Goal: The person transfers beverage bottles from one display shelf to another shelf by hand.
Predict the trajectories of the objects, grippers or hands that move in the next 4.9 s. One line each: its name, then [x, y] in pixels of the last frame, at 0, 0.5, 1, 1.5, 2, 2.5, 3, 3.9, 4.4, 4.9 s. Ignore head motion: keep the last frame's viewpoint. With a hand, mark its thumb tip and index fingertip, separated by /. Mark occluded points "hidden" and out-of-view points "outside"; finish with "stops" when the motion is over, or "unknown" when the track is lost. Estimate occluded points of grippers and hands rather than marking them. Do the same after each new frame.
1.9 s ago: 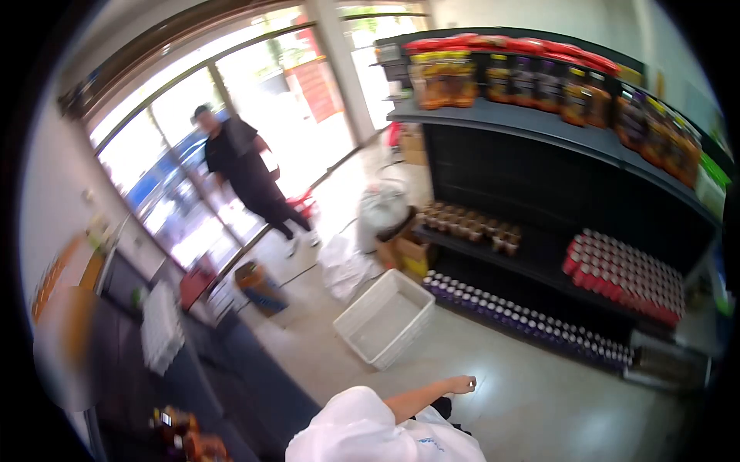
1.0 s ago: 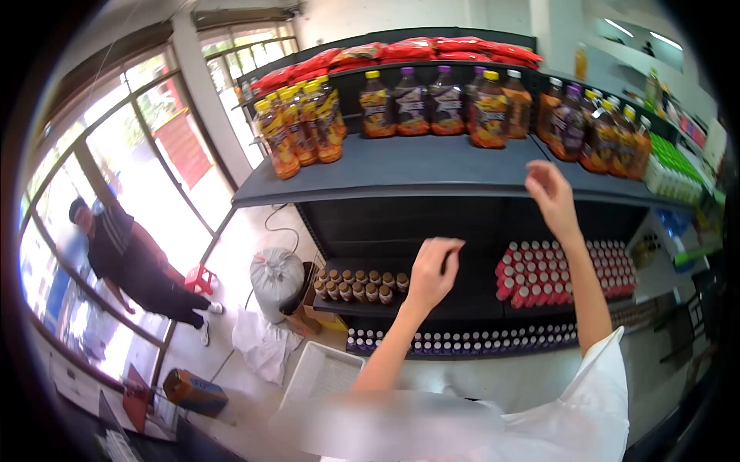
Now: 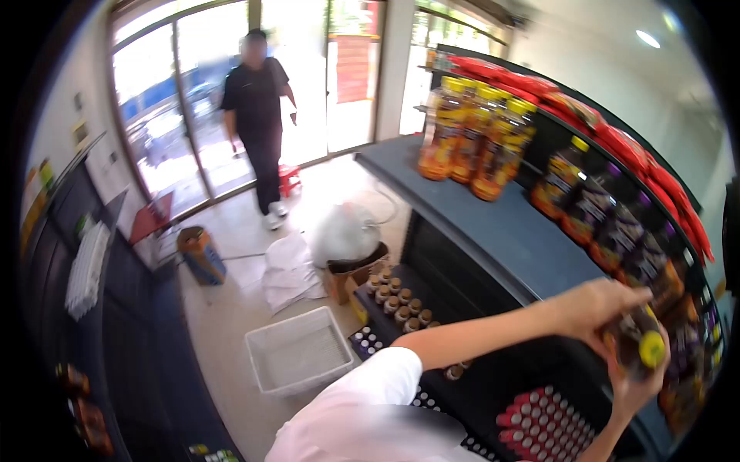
large yellow-capped iced tea bottle: [635, 341] [443, 381] [226, 438] [178, 393] [126, 365] [91, 364] [79, 373] hidden hidden hidden
left hand: [598, 363]/[644, 290] [432, 413]/[431, 344] [248, 457]/[227, 430] [192, 406]/[180, 387] [142, 376]/[125, 371] [101, 367]/[92, 376] [84, 367]/[79, 386] [133, 400]/[134, 411] [265, 399]/[275, 399] unknown
right hand: [616, 352]/[658, 325] [426, 408]/[455, 352] [230, 456]/[220, 416] [177, 406]/[173, 372] [125, 373]/[119, 350] [92, 367]/[81, 355] [82, 371]/[74, 367] [123, 401]/[119, 406] [271, 451]/[277, 458] unknown

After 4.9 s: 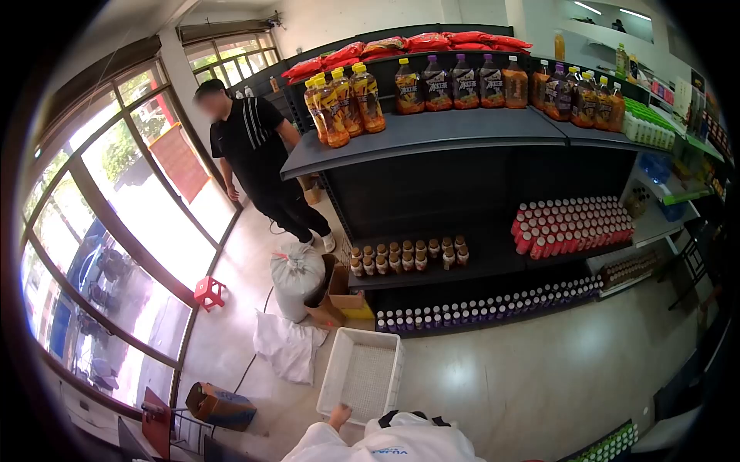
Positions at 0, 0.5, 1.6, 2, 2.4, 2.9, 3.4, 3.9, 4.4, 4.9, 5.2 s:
large yellow-capped iced tea bottle: [407, 89] [407, 89] [419, 89] [419, 88] [463, 140] [432, 342] outside outside outside outside hidden

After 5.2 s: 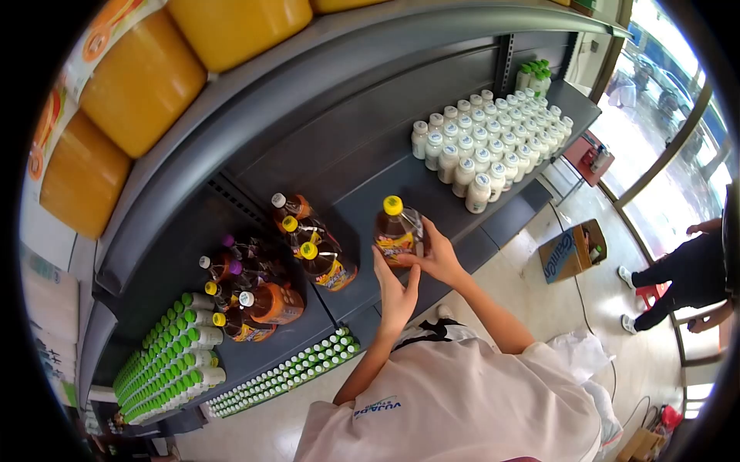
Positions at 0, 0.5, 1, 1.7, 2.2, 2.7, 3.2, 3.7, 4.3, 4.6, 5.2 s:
large yellow-capped iced tea bottle: [398, 232] [346, 200] [328, 197] stops
small white drink bottle: [478, 193] [478, 193] [478, 193] [478, 193] [480, 193] [467, 198] [484, 207] [499, 209] [499, 205] [482, 204] [480, 193]
left hand: [415, 267]/[377, 246] [369, 223]/[351, 219] [356, 213]/[331, 212] [370, 229]/[354, 220] [449, 244]/[449, 231] [480, 204]/[466, 186] [478, 200]/[477, 190] [488, 198]/[493, 185] [508, 213]/[495, 180] [493, 214]/[479, 186] [485, 208]/[466, 181]
right hand: [401, 258]/[419, 217] [355, 221]/[358, 185] [338, 215]/[337, 177] [368, 213]/[368, 193] [474, 209]/[496, 193] [465, 213]/[485, 199] [479, 221]/[501, 196] [488, 228]/[516, 202] [489, 225]/[515, 200] [481, 221]/[496, 201] [480, 213]/[490, 201]

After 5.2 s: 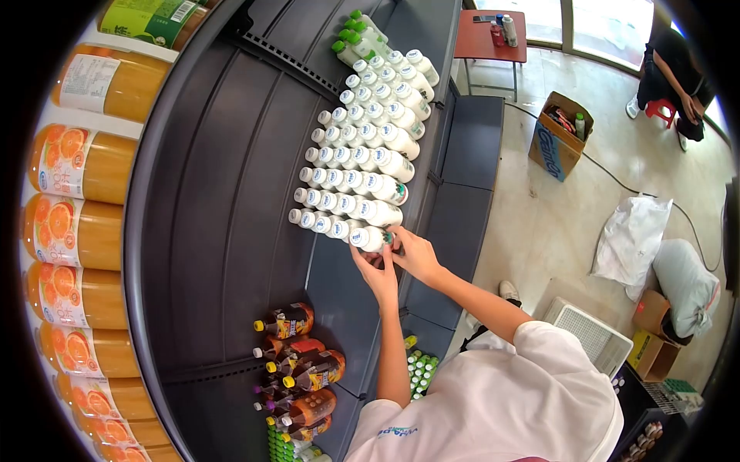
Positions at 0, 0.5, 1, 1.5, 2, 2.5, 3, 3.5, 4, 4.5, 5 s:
left hand: [387, 247]/[352, 239] [429, 289]/[423, 289] [460, 364]/[461, 354] [521, 415]/[529, 404] outside unknown
right hand: [387, 254]/[389, 233] [493, 315]/[498, 317] outside outside outside unknown

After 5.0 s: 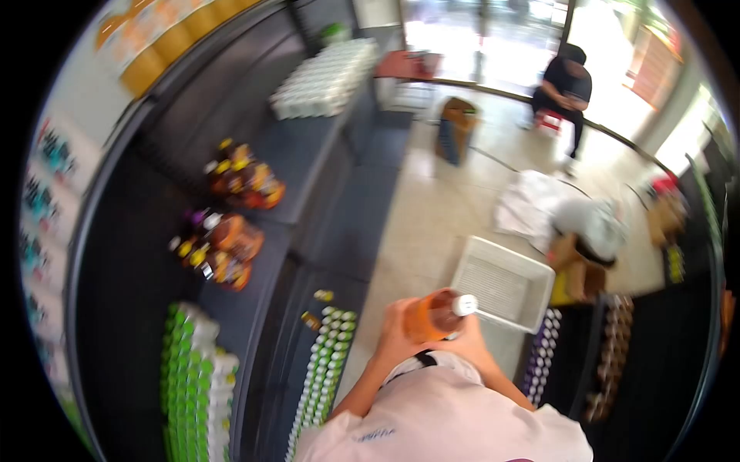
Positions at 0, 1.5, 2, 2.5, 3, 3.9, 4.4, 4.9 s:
large white-capped orange tea bottle: [436, 316] [250, 139] [248, 154] stops
left hand: [438, 337]/[414, 300] [293, 163]/[277, 170] [299, 165]/[292, 162] [333, 196]/[331, 191] [363, 223]/[364, 215] outside [540, 439]/[541, 440] unknown
right hand: [423, 344]/[441, 296] [259, 164]/[256, 145] [262, 173]/[254, 157] [297, 159]/[296, 152] [336, 173]/[332, 168] outside outside outside

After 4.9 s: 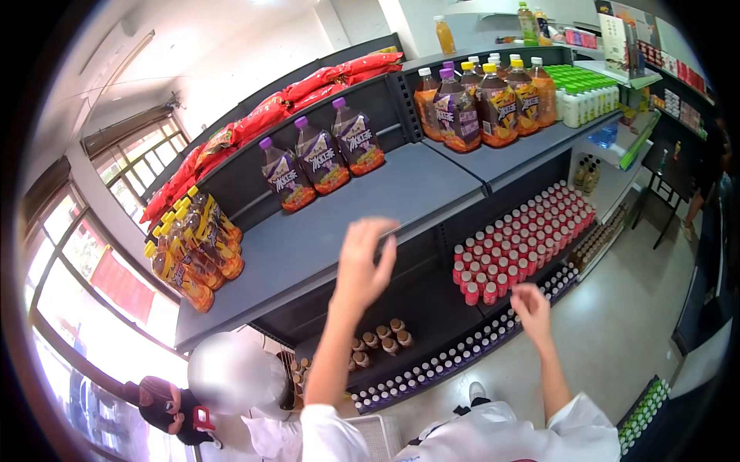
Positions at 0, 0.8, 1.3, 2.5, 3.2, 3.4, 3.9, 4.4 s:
left hand: [391, 240]/[392, 227] [359, 167]/[342, 146] [371, 182]/[357, 169] unknown
right hand: [512, 301]/[514, 292] [343, 144]/[349, 107] [363, 165]/[365, 127] unknown

